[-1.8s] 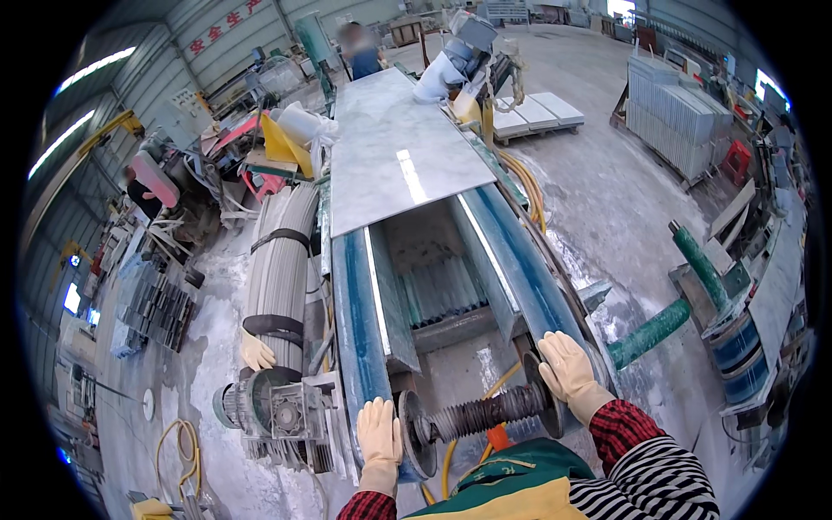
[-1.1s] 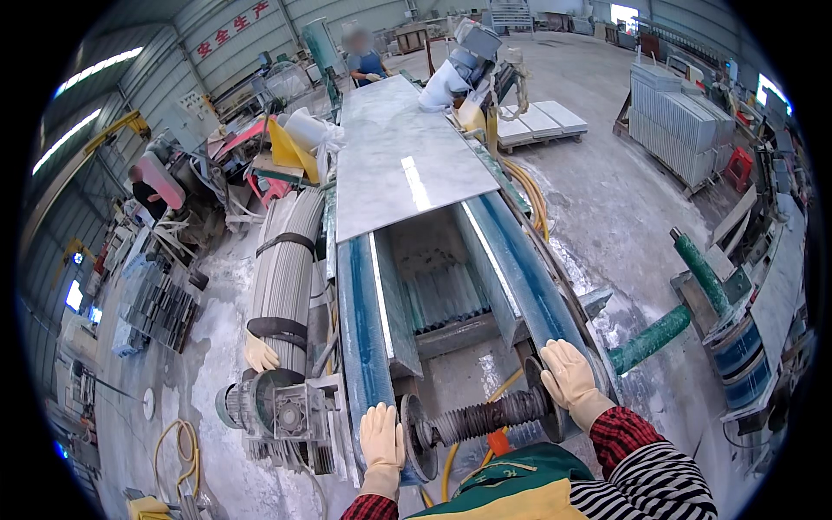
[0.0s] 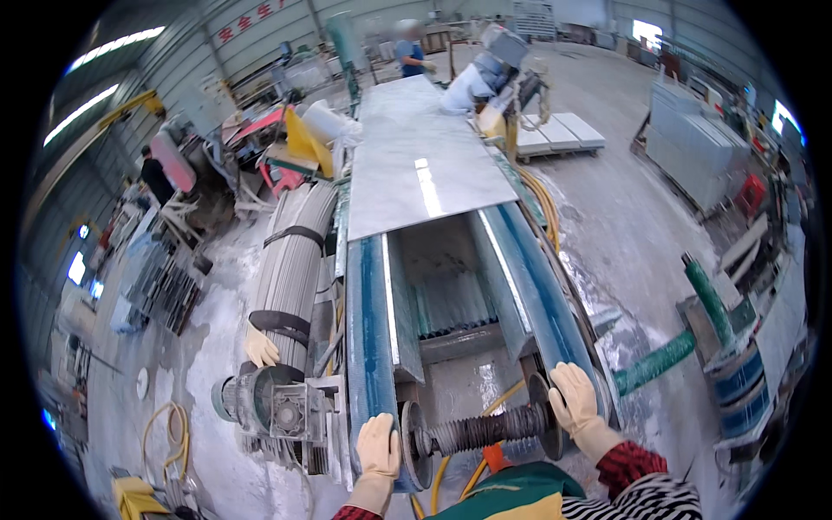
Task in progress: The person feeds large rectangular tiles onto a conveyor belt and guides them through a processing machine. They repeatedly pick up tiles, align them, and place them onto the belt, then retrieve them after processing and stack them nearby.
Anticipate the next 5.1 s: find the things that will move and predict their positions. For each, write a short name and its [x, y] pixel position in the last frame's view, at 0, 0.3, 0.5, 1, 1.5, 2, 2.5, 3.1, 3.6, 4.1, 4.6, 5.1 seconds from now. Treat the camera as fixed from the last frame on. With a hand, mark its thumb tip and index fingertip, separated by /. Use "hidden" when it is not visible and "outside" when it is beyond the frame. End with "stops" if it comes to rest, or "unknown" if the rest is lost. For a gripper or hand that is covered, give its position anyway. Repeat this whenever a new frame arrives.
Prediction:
rectangular polished grey-white marble tile: [426, 190] [426, 190] [426, 190] [413, 196] [411, 194] [410, 206] [407, 203] [410, 212] [423, 206] [435, 221] [417, 225] [413, 225]
left hand: [395, 429]/[388, 411] [382, 357]/[375, 334] [394, 341]/[385, 319] [405, 349]/[395, 326] [404, 341]/[393, 319] [403, 347]/[391, 323] [404, 349]/[393, 326] [399, 355]/[390, 331] [393, 362]/[378, 334] [386, 354]/[371, 327] [400, 373]/[385, 349] [402, 373]/[386, 351]
right hand: [548, 389]/[552, 369] [445, 315]/[444, 311] [449, 248]/[453, 262] [460, 216]/[457, 222] [467, 195]/[460, 196] [467, 204]/[463, 212] [462, 211]/[458, 215] [457, 220]/[454, 222] [450, 235]/[453, 240] [453, 255]/[450, 261] [451, 250]/[443, 254] [453, 245]/[454, 251]

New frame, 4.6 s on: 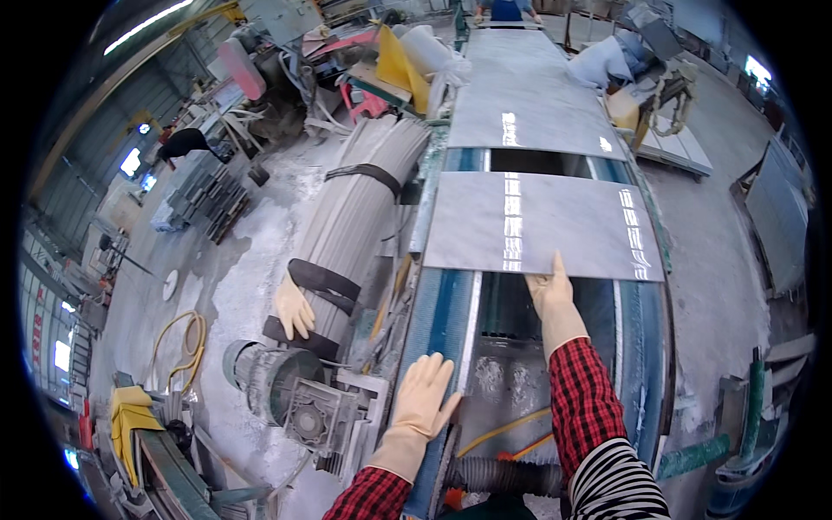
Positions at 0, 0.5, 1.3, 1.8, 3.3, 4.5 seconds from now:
rectangular polished grey-white marble tile: [543, 224] [544, 222] [543, 277] [543, 363] [537, 470] [550, 452]
left hand: [457, 393]/[449, 361] [459, 393]/[448, 362] [457, 395]/[442, 362] [428, 421]/[414, 392] [441, 498]/[472, 482] [345, 483]/[393, 438]
right hand: [557, 251]/[544, 251] [561, 247]/[557, 250] [570, 315]/[561, 315] [542, 410]/[532, 410] [576, 516]/[564, 508] outside

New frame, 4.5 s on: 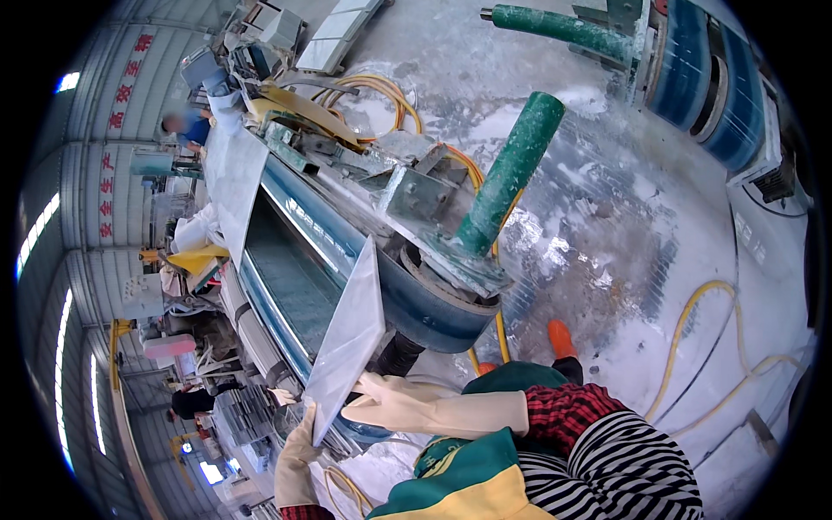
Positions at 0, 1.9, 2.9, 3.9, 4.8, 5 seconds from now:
rectangular polished grey-white marble tile: [348, 335] [402, 364] [400, 362] [408, 363] [389, 361] [382, 360]
left hand: [325, 444]/[308, 402] [397, 434]/[368, 420] [408, 431]/[377, 425] [413, 418]/[397, 407] [361, 444]/[350, 419] [346, 433]/[345, 414]
right hand: [346, 412]/[343, 378] [476, 337]/[465, 340] [404, 270]/[407, 255] [488, 359]/[491, 351] [409, 418]/[414, 418] [394, 418]/[404, 423]

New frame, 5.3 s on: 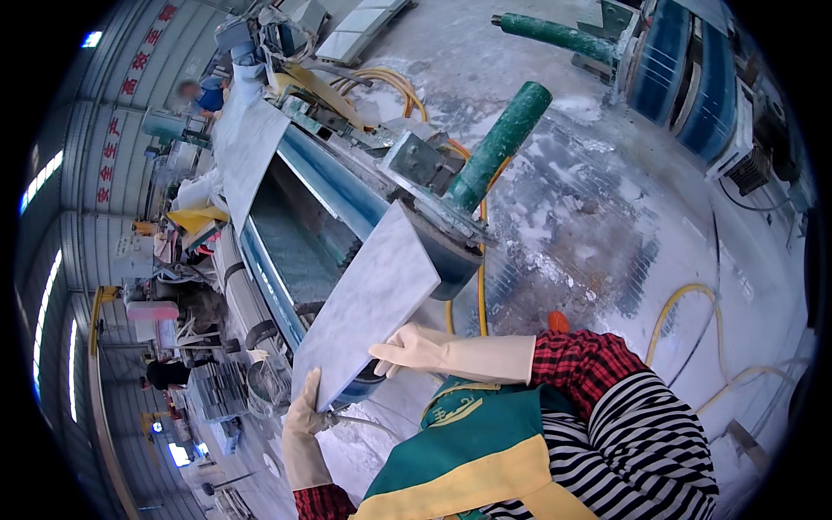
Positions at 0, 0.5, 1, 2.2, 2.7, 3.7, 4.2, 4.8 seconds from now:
rectangular polished grey-white marble tile: [364, 302] [360, 312] [313, 383] [338, 368] [377, 333] [671, 98] [690, 92] [677, 72]
left hand: [323, 384]/[322, 366] [332, 407]/[325, 375] [360, 393]/[355, 377] [389, 408]/[379, 385] [357, 313]/[361, 322] [558, 118]/[549, 146] [577, 109]/[562, 135] [575, 187]/[574, 212]
right hand: [368, 350]/[380, 366] [382, 355]/[396, 364] [456, 284]/[462, 297] [507, 311]/[508, 316] [473, 331]/[484, 343] [704, 115]/[697, 129] [700, 210]/[675, 212] [687, 271]/[660, 278]

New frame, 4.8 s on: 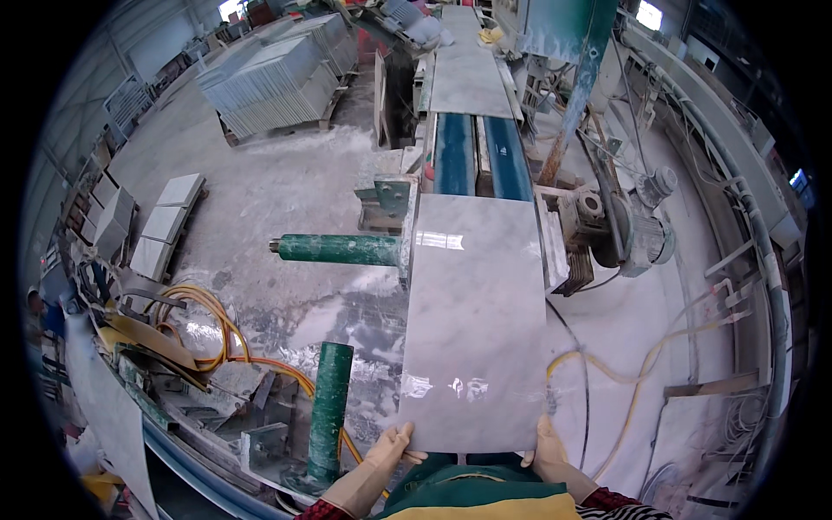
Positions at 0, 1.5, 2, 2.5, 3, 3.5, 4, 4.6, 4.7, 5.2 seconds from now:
rectangular polished grey-white marble tile: [476, 318] [479, 176] [482, 164] [471, 157] [461, 181] stops
left hand: [409, 423]/[417, 432] [429, 278]/[442, 298] [429, 258]/[437, 272] [426, 249]/[436, 265] [295, 428]/[299, 434] [331, 512]/[301, 511] [355, 515]/[328, 515] outside outside outside
right hand: [541, 415]/[520, 430] [529, 282]/[503, 300] [526, 260]/[501, 278] [522, 249]/[498, 268] [543, 340]/[523, 360] [423, 329]/[429, 356] [480, 368]/[485, 395] [405, 388]/[408, 389] [362, 416]/[366, 412] [274, 498]/[258, 485]

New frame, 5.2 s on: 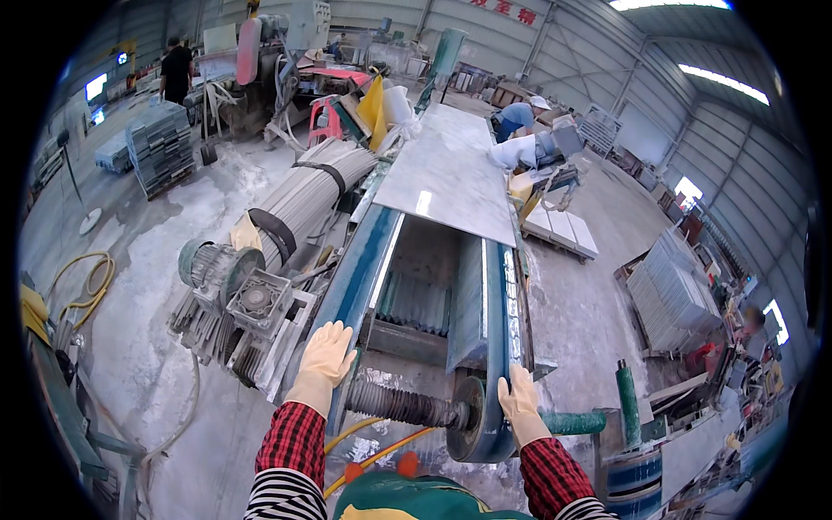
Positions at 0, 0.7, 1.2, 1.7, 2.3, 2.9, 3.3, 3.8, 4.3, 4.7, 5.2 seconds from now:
left hand: [357, 353]/[351, 330] [351, 353]/[346, 328] [351, 353]/[345, 332] [349, 355]/[345, 335] [352, 354]/[348, 337] [350, 357]/[346, 337] [341, 363]/[339, 342] [335, 358]/[333, 337] [338, 365]/[335, 343] [343, 335]/[338, 316] [346, 346]/[343, 324]
right hand: [506, 382]/[516, 368] [493, 364]/[503, 348] [494, 365]/[504, 349] [496, 368]/[505, 352] [500, 366]/[507, 349] [498, 369]/[507, 352] [493, 369]/[505, 356] [490, 371]/[501, 357] [495, 372]/[506, 356] [499, 360]/[505, 359] [499, 365]/[507, 357]

